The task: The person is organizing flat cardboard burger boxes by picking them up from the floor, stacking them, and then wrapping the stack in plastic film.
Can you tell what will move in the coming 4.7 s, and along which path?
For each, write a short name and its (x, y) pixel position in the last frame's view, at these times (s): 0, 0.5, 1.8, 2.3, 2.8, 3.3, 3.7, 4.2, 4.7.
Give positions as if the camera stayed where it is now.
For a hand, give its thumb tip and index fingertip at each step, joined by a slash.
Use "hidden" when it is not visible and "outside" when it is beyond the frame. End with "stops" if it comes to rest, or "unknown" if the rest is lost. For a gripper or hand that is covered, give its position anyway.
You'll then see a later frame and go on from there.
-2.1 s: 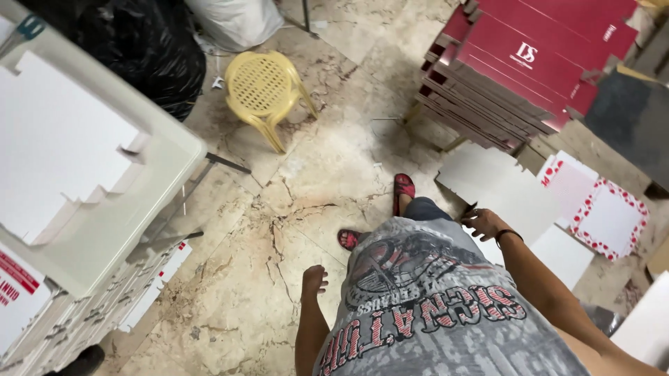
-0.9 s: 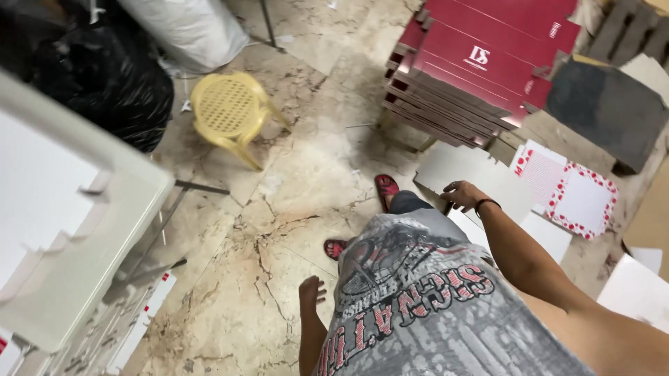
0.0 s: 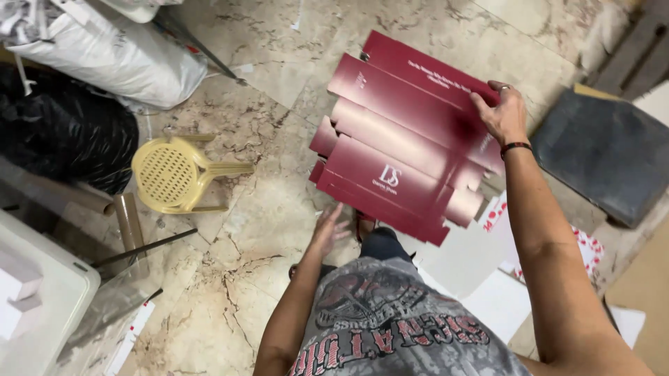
stack of maroon-and-white flat box blanks: (413, 136) (410, 132) (411, 129) (411, 131) (410, 130) (408, 128) (411, 125) (425, 124) (380, 184)
left hand: (342, 199)/(329, 208) (347, 185)/(346, 189) (350, 186)/(347, 192) (347, 186)/(345, 194) (350, 188)/(347, 191) (350, 186)/(347, 192) (348, 186)/(347, 191) (347, 189)/(345, 192) (321, 246)/(326, 236)
right hand: (472, 94)/(491, 83) (416, 57)/(432, 61) (375, 19)/(392, 19) (418, 70)/(438, 67) (413, 67)/(438, 56) (415, 68)/(444, 61) (418, 66)/(438, 60) (430, 79)/(461, 68) (452, 202)/(484, 172)

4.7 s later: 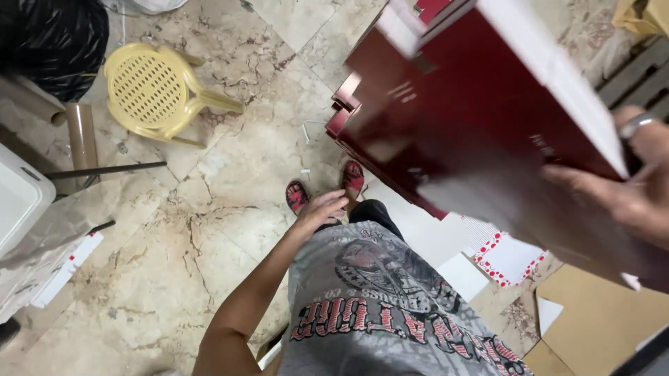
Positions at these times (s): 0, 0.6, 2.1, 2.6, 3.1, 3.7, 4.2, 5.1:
stack of maroon-and-white flat box blanks: (491, 136) (489, 170) (356, 183) (352, 183) (351, 189) (417, 126) (426, 120) (483, 141)
left hand: (346, 200)/(345, 191) (444, 149)/(428, 112) (300, 202)/(281, 213) (298, 202)/(284, 210) (299, 207)/(283, 206) (346, 160)/(315, 129) (462, 96)/(502, 35) (490, 132)/(545, 111)
right hand: (547, 173)/(590, 147) (486, 122)/(549, 124) (417, 135)/(445, 130) (413, 141)/(431, 136) (405, 138)/(424, 136) (503, 138)/(501, 135) (462, 162)/(425, 138) (520, 205)/(588, 117)

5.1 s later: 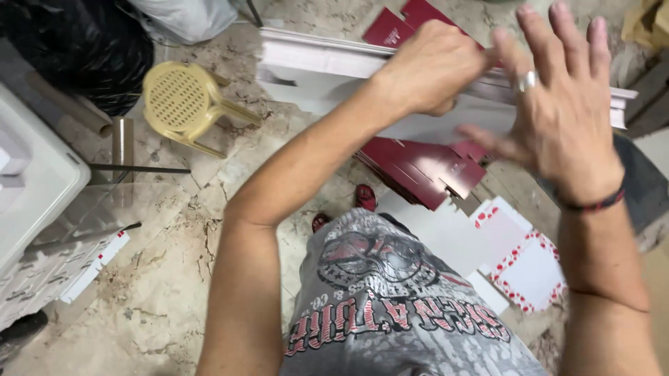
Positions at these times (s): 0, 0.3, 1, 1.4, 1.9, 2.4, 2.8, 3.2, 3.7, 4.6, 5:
stack of maroon-and-white flat box blanks: (439, 94) (434, 84) (408, 90) (429, 95) (508, 78) (492, 96) (476, 88) (458, 106) (478, 96) (484, 107) (377, 76)
left hand: (445, 86)/(489, 58) (426, 64)/(442, 23) (288, 142)/(270, 123) (355, 122)/(343, 92) (355, 76)/(355, 68) (357, 72)/(365, 43) (329, 75)/(328, 38) (332, 83)/(311, 43) (343, 93)/(334, 64) (326, 78)/(326, 74) (235, 108)/(230, 94)
right hand: (457, 129)/(494, 30) (476, 87)/(522, 49) (428, 103)/(465, 79) (450, 111)/(490, 81) (580, 126)/(617, 100) (520, 143)/(540, 136) (525, 134)/(541, 128) (520, 151)/(555, 139) (559, 153)/(584, 134) (584, 161)/(576, 152) (520, 73)/(516, 104)

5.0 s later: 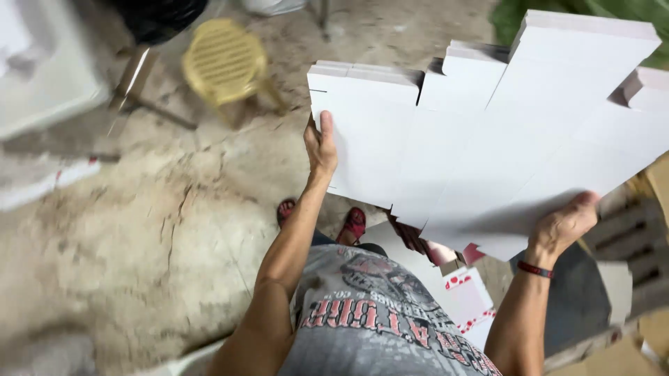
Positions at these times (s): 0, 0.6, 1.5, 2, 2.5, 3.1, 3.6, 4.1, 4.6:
stack of maroon-and-white flat box blanks: (470, 146) (125, 156) outside outside outside outside outside outside outside
left hand: (324, 115)/(319, 97) (9, 202)/(34, 208) outside outside outside outside outside outside outside
right hand: (594, 200)/(573, 220) (183, 104)/(221, 115) outside outside outside (12, 17)/(61, 30) (59, 108)/(53, 104) outside/(5, 139) outside

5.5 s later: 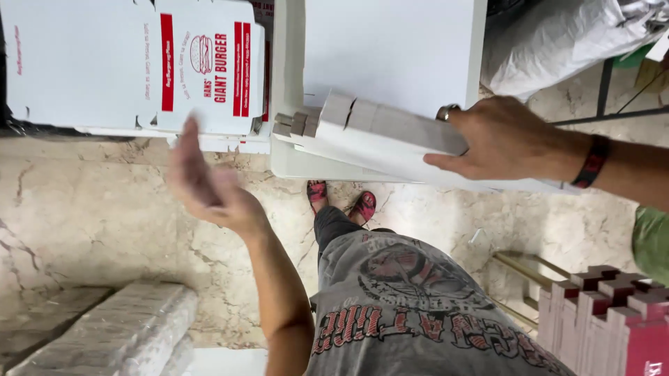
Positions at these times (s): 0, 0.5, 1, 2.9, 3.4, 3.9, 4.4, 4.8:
stack of maroon-and-white flat box blanks: (418, 146) (491, 115) (529, 169) (398, 65) (398, 65) (397, 65) (397, 26) (390, 27)
left hand: (251, 169)/(221, 144) (348, 144)/(353, 150) (463, 110)/(431, 113) (329, 3)/(321, 27) unknown

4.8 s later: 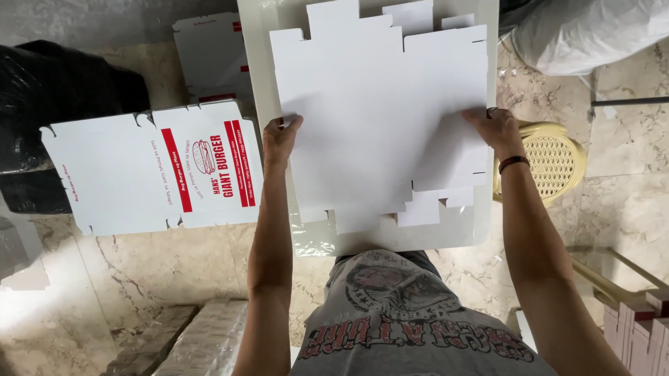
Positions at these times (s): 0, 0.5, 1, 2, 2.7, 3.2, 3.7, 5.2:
stack of maroon-and-white flat box blanks: (378, 115) (380, 115) (412, 140) (426, 363) (402, 345) (373, 343) (537, 276) (383, 128)
left hand: (304, 115)/(286, 117) (303, 109)/(287, 120) (306, 135)/(281, 130) (435, 369)/(423, 356) (387, 359)/(385, 335) (295, 306)/(299, 296) (354, 260)/(348, 232) (311, 135)/(292, 132)
right hand: (462, 113)/(479, 121) (482, 137)/(485, 126) (518, 167)/(526, 177) outside (421, 375)/(418, 327) outside/(402, 329) (666, 310)/outside (456, 130)/(472, 136)

